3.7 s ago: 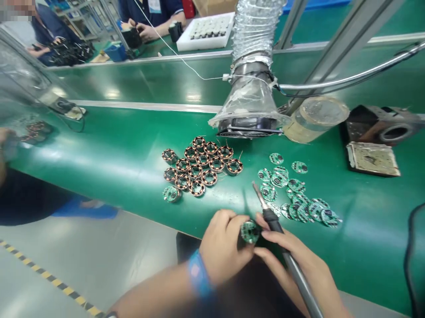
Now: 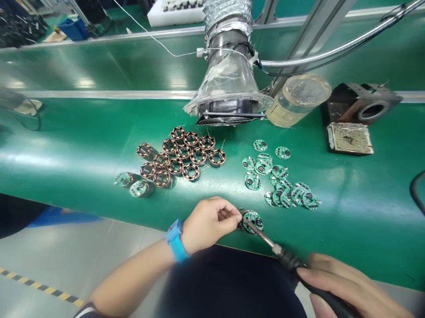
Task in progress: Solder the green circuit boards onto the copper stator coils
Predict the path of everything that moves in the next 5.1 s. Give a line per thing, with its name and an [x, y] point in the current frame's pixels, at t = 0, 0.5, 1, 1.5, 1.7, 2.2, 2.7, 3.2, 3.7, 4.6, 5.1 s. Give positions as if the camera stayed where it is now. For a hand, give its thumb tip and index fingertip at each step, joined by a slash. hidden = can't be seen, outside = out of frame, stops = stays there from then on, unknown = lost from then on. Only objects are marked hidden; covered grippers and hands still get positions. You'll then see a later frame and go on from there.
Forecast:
soldering iron: hidden [280, 236] [280, 230] [301, 244] [300, 263] [295, 267] [304, 252] [282, 234] [280, 235] [301, 274] [299, 274]
left hand: [239, 218]/[240, 221] [237, 220]/[236, 214] [243, 227]/[252, 225] [237, 223]/[237, 225] [237, 223]/[237, 228] [236, 225]/[236, 228] [237, 226]/[236, 229] [248, 207]/[249, 204] [234, 227]/[257, 216] [243, 221]/[247, 218] [242, 219]/[246, 216]

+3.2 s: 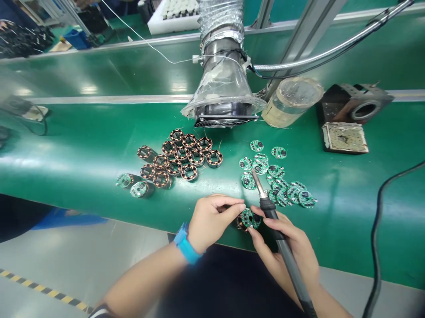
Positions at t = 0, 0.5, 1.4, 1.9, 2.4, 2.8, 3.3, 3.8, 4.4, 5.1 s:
soldering iron: [277, 231] [275, 232] [295, 269] [291, 268] [289, 247] [287, 234] [282, 234] [281, 207] [299, 201] [276, 227]
copper stator coil: [243, 220] [246, 221] [246, 225] [246, 224] [247, 226] [246, 220] [250, 220] [200, 217] [164, 197] [164, 197]
round green circuit board: [248, 217] [251, 218] [251, 219] [250, 218] [251, 217] [258, 219] [256, 221] [200, 213] [161, 195] [161, 195]
copper stator coil: [189, 172] [189, 172] [189, 172] [189, 172] [189, 172] [189, 172] [189, 172] [189, 172] [230, 205] [241, 215]
round green circuit board: [249, 180] [249, 180] [249, 180] [249, 180] [249, 180] [249, 180] [249, 180] [249, 180] [265, 198] [247, 217]
left hand: [244, 206]/[246, 203] [231, 225]/[252, 214] [240, 220]/[244, 216] [238, 217]/[243, 215] [239, 218]/[244, 216] [246, 231]/[248, 212] [246, 226]/[253, 218] [207, 218]/[203, 196] [219, 207]/[228, 203] [233, 219]/[241, 216]
right hand: [253, 230]/[261, 220] [254, 231]/[260, 219] [309, 290]/[307, 284] [305, 284]/[297, 280] unknown

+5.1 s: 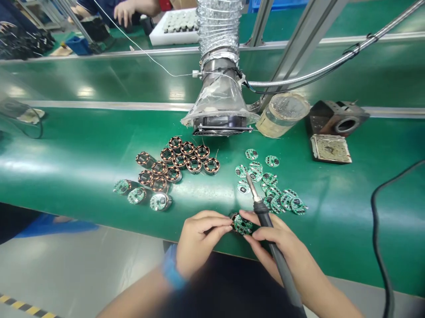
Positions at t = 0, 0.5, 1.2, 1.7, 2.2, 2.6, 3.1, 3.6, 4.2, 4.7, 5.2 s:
soldering iron: [270, 234] [274, 228] [289, 258] [281, 262] [274, 231] [272, 233] [271, 233] [290, 263] [286, 264] [269, 234] [270, 232]
left hand: [230, 226]/[237, 223] [229, 227]/[237, 221] [230, 222]/[233, 226] [228, 222]/[233, 225] [229, 221]/[233, 225] [238, 233]/[244, 233] [230, 227]/[240, 219] [230, 224]/[233, 230] [229, 225]/[231, 231] [230, 217]/[231, 216] [231, 225]/[243, 217]
right hand: [253, 238]/[253, 235] [247, 234]/[253, 226] [294, 272]/[289, 256] [289, 276]/[283, 267] [261, 240]/[256, 232] [249, 234]/[253, 228] [248, 236]/[251, 226] [302, 280]/[298, 271] [299, 280]/[295, 274] [243, 233]/[252, 224] [248, 231]/[254, 221]

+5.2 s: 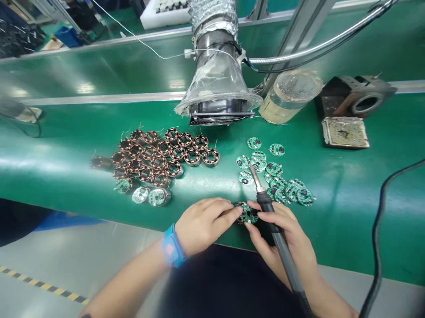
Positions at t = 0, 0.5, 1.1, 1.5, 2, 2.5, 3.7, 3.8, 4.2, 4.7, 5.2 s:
soldering iron: [273, 225] [298, 255] [286, 263] [284, 263] [272, 228] [287, 227] [274, 220] [292, 220] [271, 206] [262, 222] [266, 217]
copper stator coil: [242, 213] [241, 214] [242, 213] [242, 213] [242, 216] [242, 212] [176, 190] stops
round green circuit board: [248, 213] [247, 213] [247, 212] [248, 213] [246, 214] [256, 216] [173, 188] stops
copper stator coil: [211, 157] [211, 157] [211, 157] [211, 157] [211, 157] [211, 157] [213, 169] [219, 183] [233, 212] [231, 213] [228, 212]
round green circuit board: [246, 178] [246, 178] [246, 178] [246, 178] [246, 178] [246, 178] [244, 203] [246, 204] [248, 202] [235, 213] [231, 212]
left hand: [231, 218]/[244, 210] [237, 212]/[240, 210] [236, 214]/[238, 212] [236, 214]/[238, 212] [234, 212]/[236, 208] [240, 219]/[250, 211] [215, 179]/[217, 172] [219, 190]/[222, 182] [225, 221]/[222, 206] [222, 217]/[228, 214] [216, 217]/[219, 204]
right hand: [250, 224]/[255, 214] [303, 270]/[301, 259] [300, 278]/[295, 277] [296, 278]/[292, 276] [257, 231]/[250, 225] [256, 227]/[270, 229] [254, 222]/[256, 221] [258, 220]/[266, 219] [251, 209]/[256, 207] [251, 228]/[238, 225] [256, 230]/[242, 223]

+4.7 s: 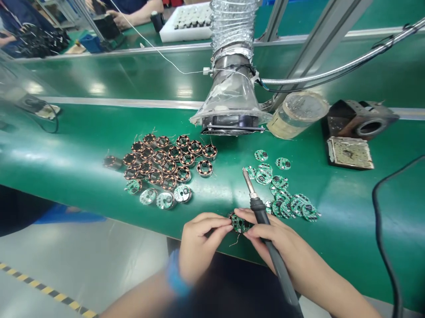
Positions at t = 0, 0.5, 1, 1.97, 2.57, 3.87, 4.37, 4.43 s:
soldering iron: [268, 234] [272, 229] [282, 257] hidden [265, 225] [262, 226] stops
left hand: [228, 225]/[234, 223] [221, 225]/[225, 212] [223, 222]/[227, 227] [222, 221]/[226, 225] [232, 244]/[231, 235] [229, 224]/[235, 228] [226, 220]/[233, 219] [226, 219]/[234, 215]
right hand: [256, 239]/[244, 235] [261, 242]/[248, 233] [290, 275]/[285, 258] unknown

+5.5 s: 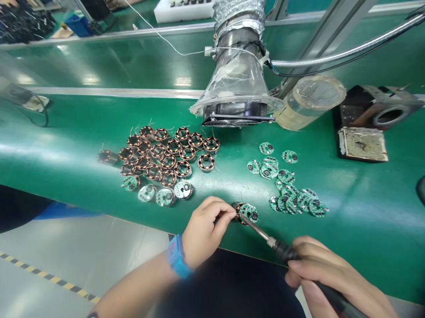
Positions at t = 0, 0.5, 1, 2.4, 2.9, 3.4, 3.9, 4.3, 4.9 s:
soldering iron: [291, 258] [288, 256] hidden [304, 251] [295, 246] [302, 269] [297, 267] [306, 241] [293, 233]
copper stator coil: [240, 212] [240, 212] [240, 213] [245, 220] [249, 223] [248, 221] [248, 221] [248, 221] [247, 217]
round green circuit board: [249, 213] [249, 214] [248, 214] [250, 216] [252, 217] [253, 217] [252, 216] [252, 217] [261, 221]
left hand: [231, 212]/[237, 215] [233, 212]/[237, 214] [233, 212]/[236, 215] [237, 215]/[243, 214] [240, 220]/[247, 218] [238, 221]/[245, 218] [238, 221]/[246, 218] [237, 220]/[245, 219] [244, 227]/[254, 215]

